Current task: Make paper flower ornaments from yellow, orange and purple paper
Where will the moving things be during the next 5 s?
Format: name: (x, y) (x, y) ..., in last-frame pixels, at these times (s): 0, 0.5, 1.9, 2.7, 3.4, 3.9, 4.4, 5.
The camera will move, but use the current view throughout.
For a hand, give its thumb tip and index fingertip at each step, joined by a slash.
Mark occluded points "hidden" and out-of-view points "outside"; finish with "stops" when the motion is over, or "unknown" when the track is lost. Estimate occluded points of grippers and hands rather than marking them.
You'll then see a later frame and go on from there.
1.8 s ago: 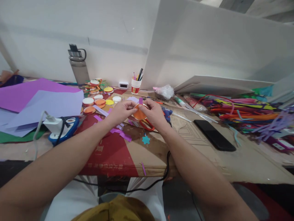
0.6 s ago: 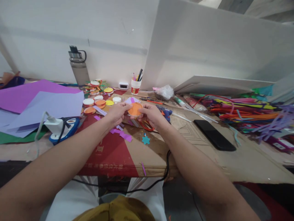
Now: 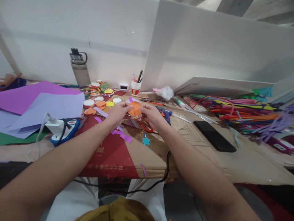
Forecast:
orange paper circle with purple tab: (135, 109) (137, 107) (118, 97) (117, 98) stops
scissors with red and yellow handles: (147, 126) (147, 126) (146, 105) (133, 114) (133, 114) (133, 113) (134, 113) (139, 111)
left hand: (135, 105)/(132, 108) (137, 105)/(138, 104) (119, 92)/(117, 91) (119, 92)/(118, 92) (121, 93)/(120, 92) (121, 93)/(121, 92) (121, 92)/(121, 91) (119, 94)/(117, 94)
right hand: (137, 107)/(140, 109) (137, 109)/(137, 107) (141, 112)/(141, 107) (132, 119)/(137, 126) (131, 119)/(138, 126) (131, 120)/(137, 124) (132, 120)/(136, 124) (136, 114)/(136, 107)

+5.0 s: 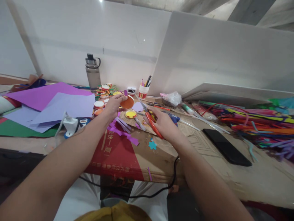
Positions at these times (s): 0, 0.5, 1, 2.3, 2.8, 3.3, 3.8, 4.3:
orange paper circle with purple tab: (127, 103) (132, 106) (141, 117) (143, 120) (141, 122) (142, 120) (142, 117) (141, 116)
scissors with red and yellow handles: (149, 114) (152, 120) (154, 128) stops
left hand: (129, 97)/(127, 96) (137, 102)/(135, 102) (147, 112)/(145, 113) (147, 115)/(145, 117) (147, 118)/(142, 119) (147, 116)/(144, 118) (145, 109)/(146, 113) (141, 104)/(144, 108)
right hand: (145, 117)/(145, 110) (152, 122)/(155, 121) (145, 113)/(145, 113) (149, 113)/(149, 116) (146, 114)/(147, 117) (148, 112)/(149, 115) (147, 112)/(148, 112) (150, 110)/(150, 110)

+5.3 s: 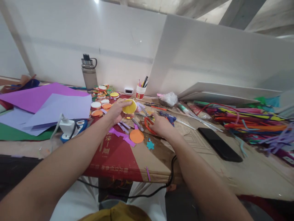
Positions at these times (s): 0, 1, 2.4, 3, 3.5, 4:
yellow paper disc with white rim: (130, 107) (121, 100) (121, 103) stops
scissors with red and yellow handles: (148, 118) (145, 112) stops
left hand: (134, 102)/(133, 102) (126, 98)/(125, 96) (126, 101)/(126, 100) (127, 101)/(126, 100) (127, 103)/(126, 102) (126, 101)/(125, 100)
right hand: (150, 124)/(150, 117) (147, 117)/(144, 108) (147, 117)/(144, 107) (150, 117)/(145, 108) (150, 118)/(144, 109) (147, 118)/(144, 108)

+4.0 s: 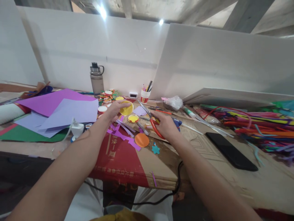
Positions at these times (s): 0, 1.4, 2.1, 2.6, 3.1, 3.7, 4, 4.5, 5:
yellow paper disc with white rim: (127, 108) (126, 109) (130, 109) (129, 108) (129, 110) (127, 111) (126, 110) (132, 112) (139, 118)
scissors with red and yellow handles: (152, 117) (150, 117) (153, 116) (152, 115) (151, 117) (150, 118) (150, 119) (152, 121) (156, 122)
left hand: (131, 105)/(131, 104) (132, 104)/(130, 104) (134, 105)/(134, 105) (132, 103)/(131, 103) (132, 105)/(132, 106) (132, 106)/(130, 106) (130, 106)/(130, 105) (135, 107)/(135, 107) (146, 114)/(144, 115)
right hand: (152, 121)/(149, 112) (157, 122)/(149, 112) (151, 122)/(152, 112) (154, 121)/(151, 110) (154, 122)/(151, 112) (158, 123)/(150, 113) (152, 123)/(148, 115) (152, 124)/(154, 122) (149, 117)/(148, 112)

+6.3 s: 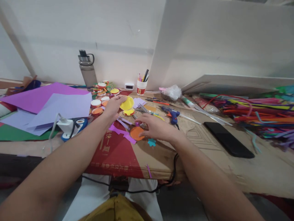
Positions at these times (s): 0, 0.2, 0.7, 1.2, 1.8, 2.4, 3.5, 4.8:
orange paper circle with purple tab: (137, 133) (137, 133) (137, 133) (143, 115) (144, 111) (143, 112) (143, 110) (143, 112)
yellow paper disc with white rim: (127, 104) (128, 104) (129, 104) (137, 108) (136, 112) hidden hidden hidden
left hand: (128, 97)/(127, 98) (130, 98)/(128, 98) (131, 97)/(129, 98) (140, 103)/(140, 103) (143, 105)/(144, 107) (146, 109)/(146, 111) (146, 110)/(147, 106) (147, 110)/(147, 111)
right hand: (139, 134)/(134, 125) (139, 136)/(133, 123) (140, 134)/(138, 123) (147, 113)/(147, 107) (149, 109)/(150, 102) (147, 108)/(149, 100) (148, 111)/(147, 108) (147, 108)/(147, 109)

